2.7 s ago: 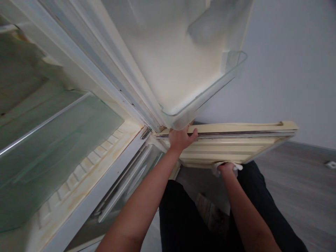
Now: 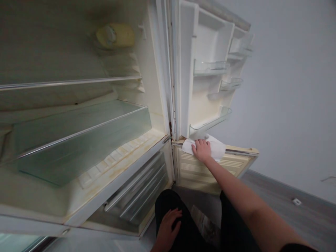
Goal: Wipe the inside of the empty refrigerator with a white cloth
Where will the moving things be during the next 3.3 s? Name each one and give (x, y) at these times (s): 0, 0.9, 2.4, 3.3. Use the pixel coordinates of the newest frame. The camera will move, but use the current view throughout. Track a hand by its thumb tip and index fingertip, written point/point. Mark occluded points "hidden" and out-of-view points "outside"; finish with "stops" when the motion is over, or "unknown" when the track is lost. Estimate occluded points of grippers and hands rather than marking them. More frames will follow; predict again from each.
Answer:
small white freezer door: (210, 170) (221, 173) (219, 169) (219, 169)
left hand: (180, 223)/(183, 217) (170, 212)/(172, 215) (27, 193)/outside (24, 191)/outside

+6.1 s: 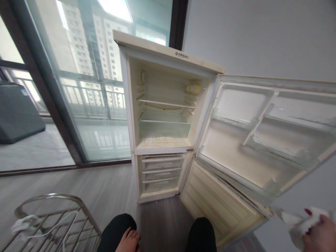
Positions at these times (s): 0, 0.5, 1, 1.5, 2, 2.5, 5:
white cloth: hidden hidden (232, 204) (250, 209) (244, 206) (243, 204) (211, 239)
large white refrigerator door with shelves: (265, 137) (250, 136) (213, 134) (167, 99) (165, 104) stops
small white freezer door: (220, 206) (220, 206) (220, 206) (220, 206) (220, 206) (213, 196) (198, 209)

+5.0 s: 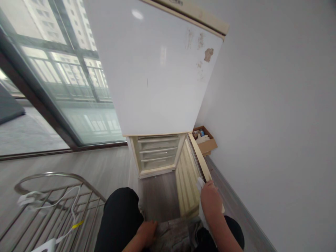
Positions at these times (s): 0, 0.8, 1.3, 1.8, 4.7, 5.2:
white cloth: (202, 200) (199, 210) (198, 209) (197, 207) (151, 231) (196, 228)
small white freezer door: (192, 178) (189, 182) (193, 183) (190, 178) (174, 172) (161, 176)
small gray-brown patterned stool: (173, 236) (176, 247) outside outside outside outside
left hand: (153, 241)/(156, 228) outside/(160, 232) outside/(161, 233) (165, 249)/(162, 234) (159, 209)/(154, 191) (143, 182)/(137, 179)
right hand: (211, 190)/(212, 182) (203, 189)/(207, 185) (198, 186)/(204, 187) (197, 187)/(204, 187) (169, 221)/(162, 213) (204, 233)/(202, 225)

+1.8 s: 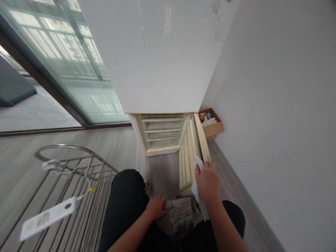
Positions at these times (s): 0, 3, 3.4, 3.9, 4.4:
white cloth: (198, 183) (151, 199) (195, 199) (186, 192) (186, 188)
small white freezer door: (192, 155) (178, 150) (164, 153) (160, 137) (162, 138)
small gray-brown patterned stool: (176, 218) (163, 219) (163, 219) hidden hidden
left hand: (167, 213)/(165, 201) (162, 181)/(157, 167) (146, 158)/(141, 154) (145, 126)/(130, 124) (136, 178)/(133, 176)
right hand: (199, 165)/(206, 166) (168, 193)/(162, 186) (203, 204)/(201, 198) (194, 194)/(193, 189) (192, 186)/(192, 183)

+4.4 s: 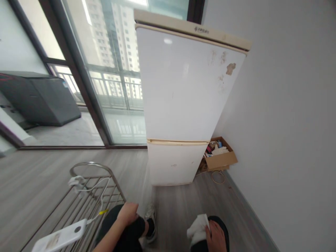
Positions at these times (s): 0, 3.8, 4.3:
white cloth: (198, 229) (207, 219) (209, 219)
left hand: (146, 206)/(144, 203) (144, 215)/(145, 209) (149, 122)/(136, 123)
right hand: (205, 227)/(205, 224) (216, 214)/(215, 219) (217, 215)/(215, 218)

